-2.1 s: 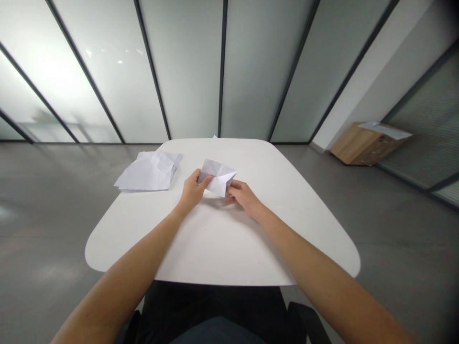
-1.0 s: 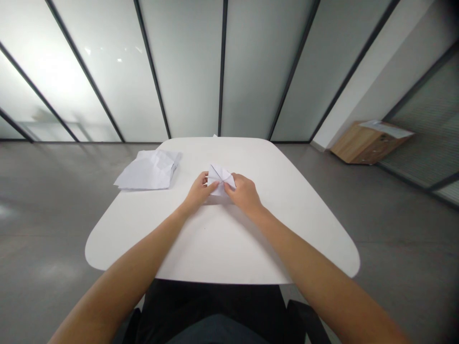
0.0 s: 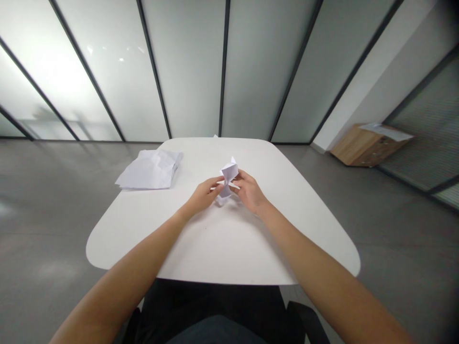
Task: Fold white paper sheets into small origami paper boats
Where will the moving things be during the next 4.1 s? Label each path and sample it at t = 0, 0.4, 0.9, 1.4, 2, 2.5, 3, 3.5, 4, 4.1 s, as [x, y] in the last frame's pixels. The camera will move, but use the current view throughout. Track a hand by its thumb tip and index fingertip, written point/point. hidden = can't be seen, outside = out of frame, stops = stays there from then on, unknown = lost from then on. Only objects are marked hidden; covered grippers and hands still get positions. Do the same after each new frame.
creased white paper sheet: [227, 181] [222, 188] [226, 188] [226, 180] [218, 181] [222, 184] [205, 176] [221, 183] [220, 177] [219, 177]
left hand: [225, 189]/[226, 179] [226, 187]/[224, 182] [221, 185]/[223, 187] [218, 177]/[216, 183] [217, 174]/[216, 178] [219, 175]/[219, 178] [207, 171]/[205, 177] [217, 177]/[215, 181] [207, 171]/[205, 176] [205, 171]/[204, 176]
right hand: [232, 183]/[231, 172] [226, 186]/[226, 177] [231, 184]/[229, 178] [231, 179]/[232, 177] [220, 193]/[221, 185] [219, 191]/[221, 183] [230, 182]/[233, 181] [226, 179]/[227, 179] [233, 177]/[236, 179] [234, 177]/[237, 178]

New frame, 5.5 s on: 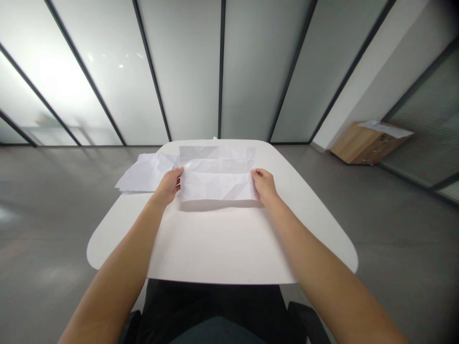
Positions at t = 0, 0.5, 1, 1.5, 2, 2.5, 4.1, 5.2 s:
creased white paper sheet: [217, 173] [220, 187] [218, 186] [214, 182] [231, 174] [226, 182] [153, 168] [152, 171]
left hand: [184, 169]/[185, 172] [186, 168]/[187, 175] [186, 169]/[184, 168] [172, 160]/[178, 163] [199, 175]/[197, 168] [204, 193]/[217, 179] [150, 189]/[148, 179] [158, 186]/[159, 175]
right hand: [251, 170]/[250, 173] [245, 174]/[242, 177] [245, 175]/[241, 177] [246, 173]/[245, 175] [247, 174]/[251, 172] [214, 209]/[206, 192] [208, 194]/[202, 193] [176, 152]/[176, 145]

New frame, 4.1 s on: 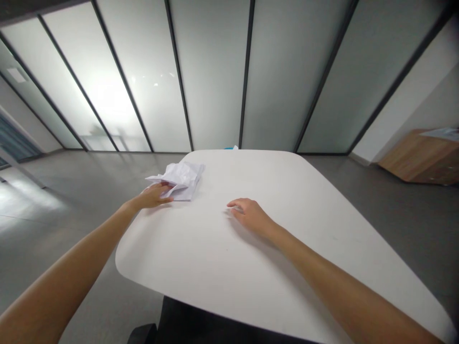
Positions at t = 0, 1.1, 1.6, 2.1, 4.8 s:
left hand: [174, 198]/[173, 187] [181, 195]/[183, 184] stops
right hand: [231, 209]/[226, 207] [199, 162]/[199, 155] [175, 178]/[173, 172] [180, 171]/[182, 165] unknown

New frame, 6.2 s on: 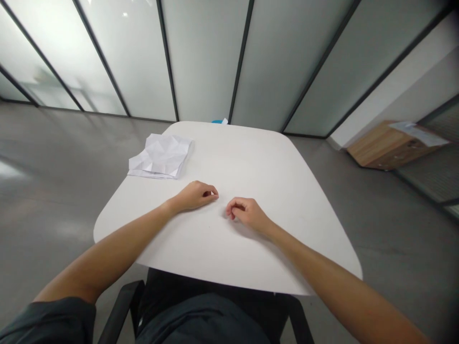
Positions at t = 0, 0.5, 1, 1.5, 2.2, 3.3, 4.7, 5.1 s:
left hand: [218, 197]/[217, 198] [213, 194]/[213, 196] [180, 166]/[181, 164] [218, 208]/[223, 183] [219, 208]/[222, 183] unknown
right hand: [236, 211]/[231, 213] [262, 190]/[257, 189] [277, 183]/[271, 180] [233, 207]/[235, 183] [230, 206]/[235, 182] [230, 206]/[236, 183] [262, 186]/[260, 181] [260, 190]/[260, 181]

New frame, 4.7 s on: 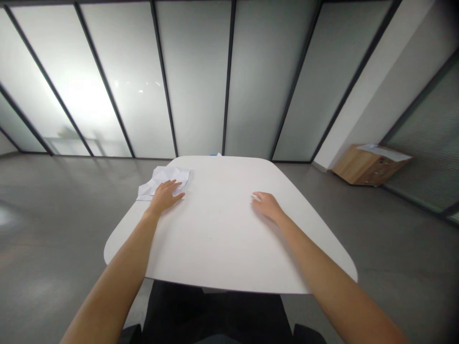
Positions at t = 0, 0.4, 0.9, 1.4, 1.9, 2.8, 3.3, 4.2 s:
creased white paper sheet: [166, 181] [166, 181] [188, 184] [206, 195] [215, 200] [217, 207] stops
left hand: [183, 193]/[181, 184] [178, 189]/[179, 186] [206, 200]/[207, 199] [231, 222]/[229, 214] [224, 218]/[229, 212] [210, 219]/[208, 198] [206, 215]/[207, 200] [198, 201]/[197, 187]

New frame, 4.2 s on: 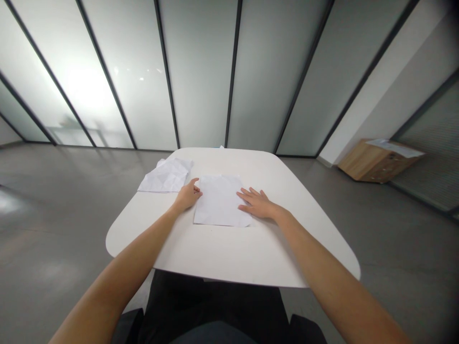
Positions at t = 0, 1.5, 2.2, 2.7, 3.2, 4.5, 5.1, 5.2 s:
left hand: [200, 194]/[199, 179] [198, 197]/[201, 197] [209, 200]/[211, 198] [214, 206]/[214, 198] [218, 208]/[217, 193] [218, 208]/[211, 189] [222, 208]/[213, 190] [222, 209]/[213, 190]
right hand: [239, 207]/[237, 194] [248, 198]/[244, 194] [241, 203]/[241, 198] [236, 206]/[233, 201] [233, 210]/[231, 197] [242, 209]/[237, 196] [231, 204]/[226, 197] [230, 203]/[225, 195]

